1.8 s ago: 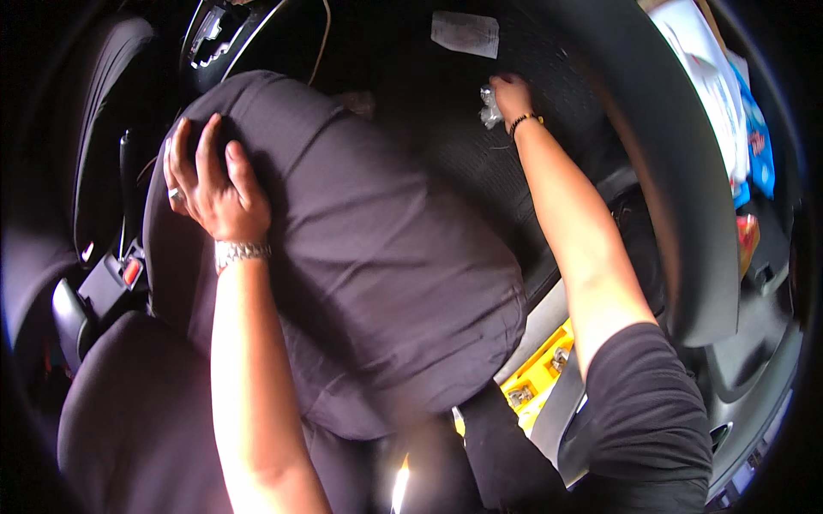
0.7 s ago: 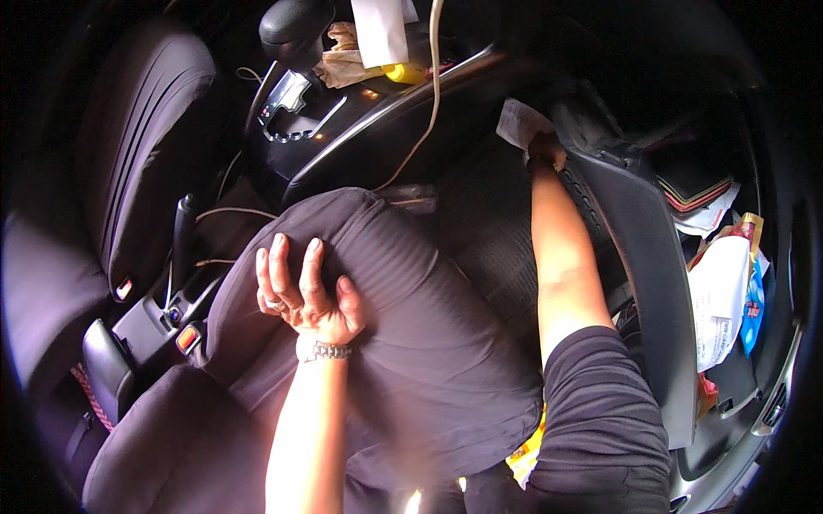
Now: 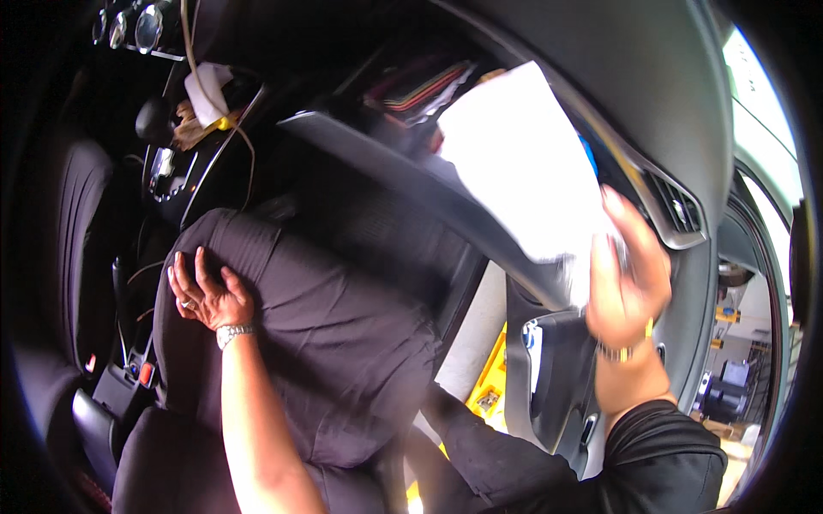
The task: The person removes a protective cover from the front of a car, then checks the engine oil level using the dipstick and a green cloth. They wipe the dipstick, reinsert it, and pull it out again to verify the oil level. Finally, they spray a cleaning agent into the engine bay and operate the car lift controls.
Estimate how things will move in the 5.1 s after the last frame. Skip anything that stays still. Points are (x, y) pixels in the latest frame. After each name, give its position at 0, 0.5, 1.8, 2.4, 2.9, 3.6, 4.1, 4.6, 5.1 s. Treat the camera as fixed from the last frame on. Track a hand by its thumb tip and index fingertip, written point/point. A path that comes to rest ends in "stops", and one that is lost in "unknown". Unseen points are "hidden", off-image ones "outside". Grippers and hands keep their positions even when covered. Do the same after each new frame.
crumpled clear plastic wrapper: (575, 280) hidden (451, 247) (383, 247) (472, 200) (490, 436) (476, 449) hidden hidden
white paper slip: (527, 154) (527, 108) hidden (549, 134) hidden hidden hidden hidden hidden
dark gray glove box lid: (431, 190) (431, 190) (540, 152) (481, 163) (496, 107) (626, 279) stops
front passenger car door: (572, 385) (572, 385) (572, 385) (572, 385) (572, 385) (572, 385) (572, 385) (572, 385) (640, 469)
left hand: (223, 268)/(197, 247) (226, 263)/(200, 241) (222, 268)/(195, 245) (226, 271)/(197, 248) (236, 272)/(206, 247) (333, 340)/(319, 328) (470, 438)/(464, 436) (467, 482)/(456, 475) (437, 495)/(433, 491)
right hand: (596, 243)/(598, 207) (541, 156)/(564, 126) (499, 153)/(450, 109) (475, 186)/(401, 143) (515, 104)/(453, 112) (498, 415)/(491, 409) (493, 451)/(469, 452) (498, 464)/(495, 466) (584, 495)/(569, 486)

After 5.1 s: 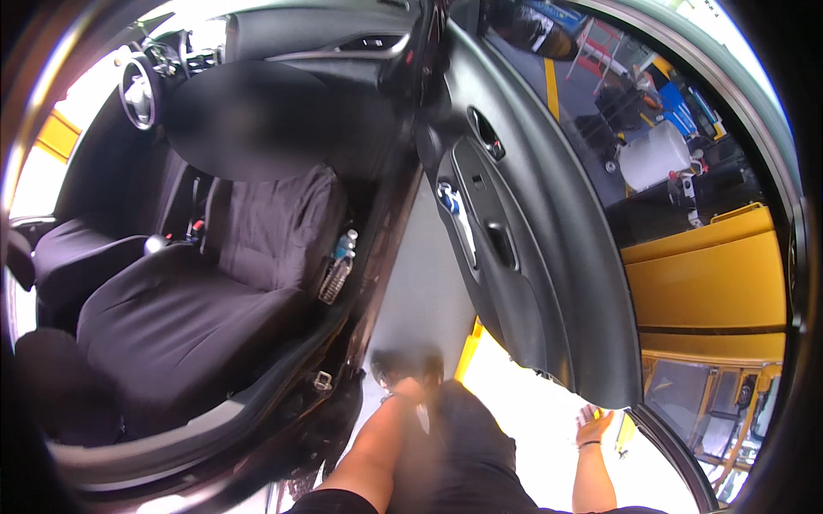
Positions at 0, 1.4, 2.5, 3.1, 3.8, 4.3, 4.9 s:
crumpled clear plastic wrapper: hidden hidden hidden (616, 152) (663, 118) hidden hidden
front passenger car door: (540, 218) (364, 220) (434, 55) hidden hidden hidden hidden
left hand: (417, 393)/(416, 392) (421, 424)/(416, 417) (630, 152)/(631, 181) (492, 111)/(489, 116) (510, 34)/(507, 35) (531, 54)/(523, 59) outside
right hand: (615, 410)/(596, 403) (510, 395)/(481, 402) (649, 179)/(643, 191) (618, 153)/(622, 155) (661, 116)/(664, 122) (675, 115)/(675, 119) outside

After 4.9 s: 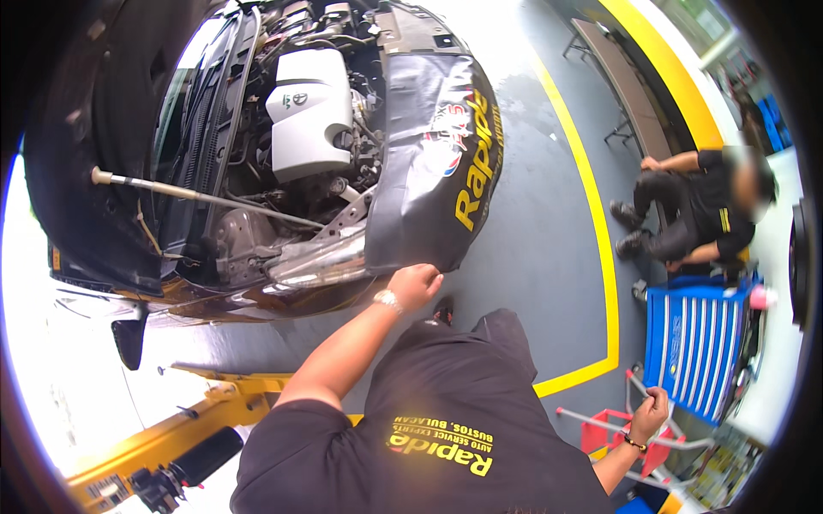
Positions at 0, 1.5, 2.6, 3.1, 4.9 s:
black Rapide fender cover: (435, 154) (624, 268) (673, 384) (627, 352) (668, 415)
left hand: (440, 277)/(434, 273) (530, 321)/(491, 356) (709, 439)/(706, 453) (692, 362)/(687, 366) (681, 381)/(686, 387)
right hand: (655, 401)/(652, 394) (641, 319)/(607, 287) (534, 338)/(497, 356) (558, 360)/(549, 364) (672, 441)/(685, 447)

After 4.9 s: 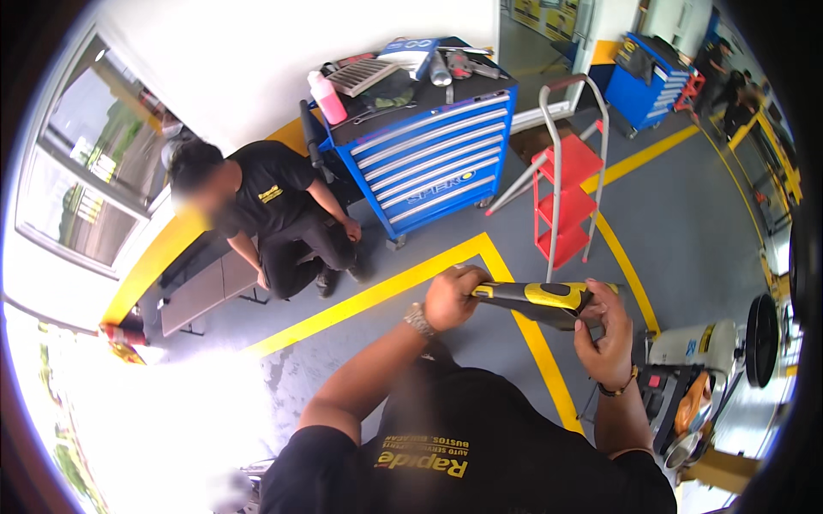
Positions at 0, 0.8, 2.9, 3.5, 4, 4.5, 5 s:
black Rapide fender cover: (534, 301) (445, 73) hidden hidden hidden hidden hidden
green cloth: hidden hidden (441, 492) outside outside outside outside
left hand: (477, 292)/(485, 280) (390, 95)/(384, 95) (453, 511)/(428, 500) outside outside outside outside
right hand: (577, 324)/(590, 285) (488, 33)/(487, 27) (410, 485)/(416, 484) outside outside outside outside

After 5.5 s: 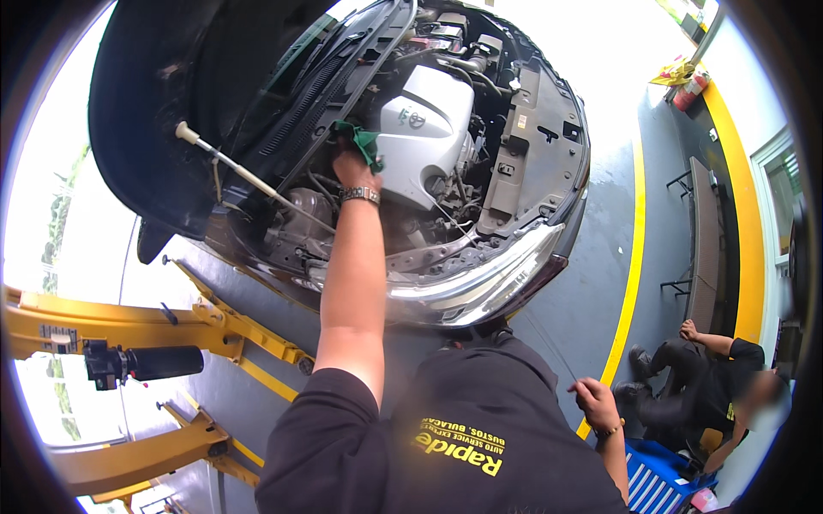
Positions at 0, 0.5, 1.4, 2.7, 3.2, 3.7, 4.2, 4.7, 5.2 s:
green cloth: (359, 143) (433, 219) (490, 238) (497, 203) (497, 303) (589, 450) (594, 432) (627, 457) (643, 439)
oil dipstick with yellow handle: (512, 298) (588, 301) (501, 268) (509, 218) (482, 313) (604, 404) (614, 401) (637, 412) (642, 420)
left hand: (353, 137)/(358, 137) (439, 221)/(443, 211) (487, 241)/(489, 226) (503, 190)/(502, 185) (490, 319)/(481, 313) (588, 466)/(578, 461) (597, 448)/(588, 450) (632, 467)/(629, 469) (644, 452)/(641, 455)
right hand: (578, 385)/(571, 392) (608, 417)/(598, 425) (571, 376)/(562, 376) (608, 264)/(601, 270) (559, 255)/(548, 259) (613, 319)/(608, 329) (633, 343)/(625, 356) (640, 358)/(637, 371) (644, 403)/(641, 412)

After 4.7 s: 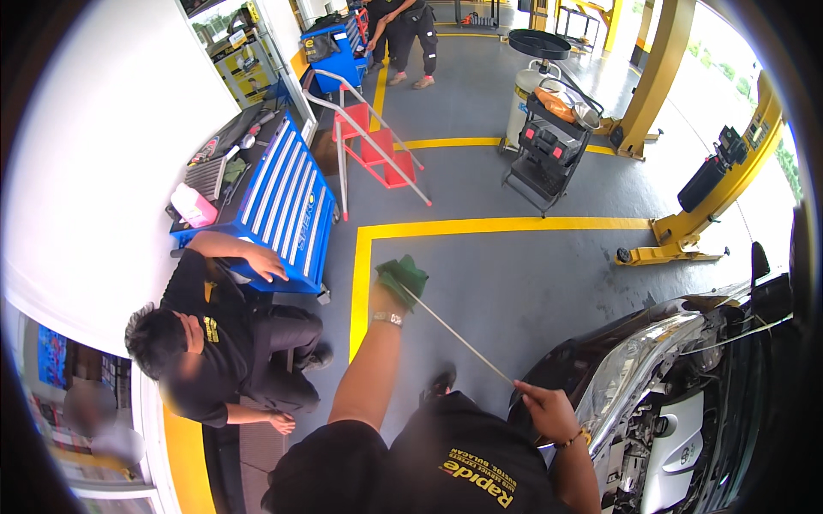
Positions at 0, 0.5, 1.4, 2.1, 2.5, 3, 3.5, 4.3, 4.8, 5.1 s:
green cloth: (403, 279) (379, 303) (370, 304) (559, 313) (607, 448) (637, 485) (645, 484) (593, 456) (604, 439) (608, 441)
oil dipstick with yellow handle: (460, 339) (424, 330) (424, 339) (602, 497) outside outside (656, 513) (661, 447) hidden hidden
left hand: (383, 266)/(392, 263) (364, 286)/(374, 282) (354, 292)/(369, 286) (564, 298)/(575, 308) (615, 435)/(619, 436) (643, 476)/(662, 464) (651, 476)/(657, 471) (600, 434)/(603, 443) (614, 440)/(615, 441) (613, 427)/(623, 437)
right hand: (525, 397)/(517, 382) (464, 351)/(451, 339) (440, 363)/(437, 348) outside/(595, 505) outside outside (678, 513)/(677, 507) (667, 447)/(668, 448) (642, 444)/(635, 449) (637, 444)/(632, 449)

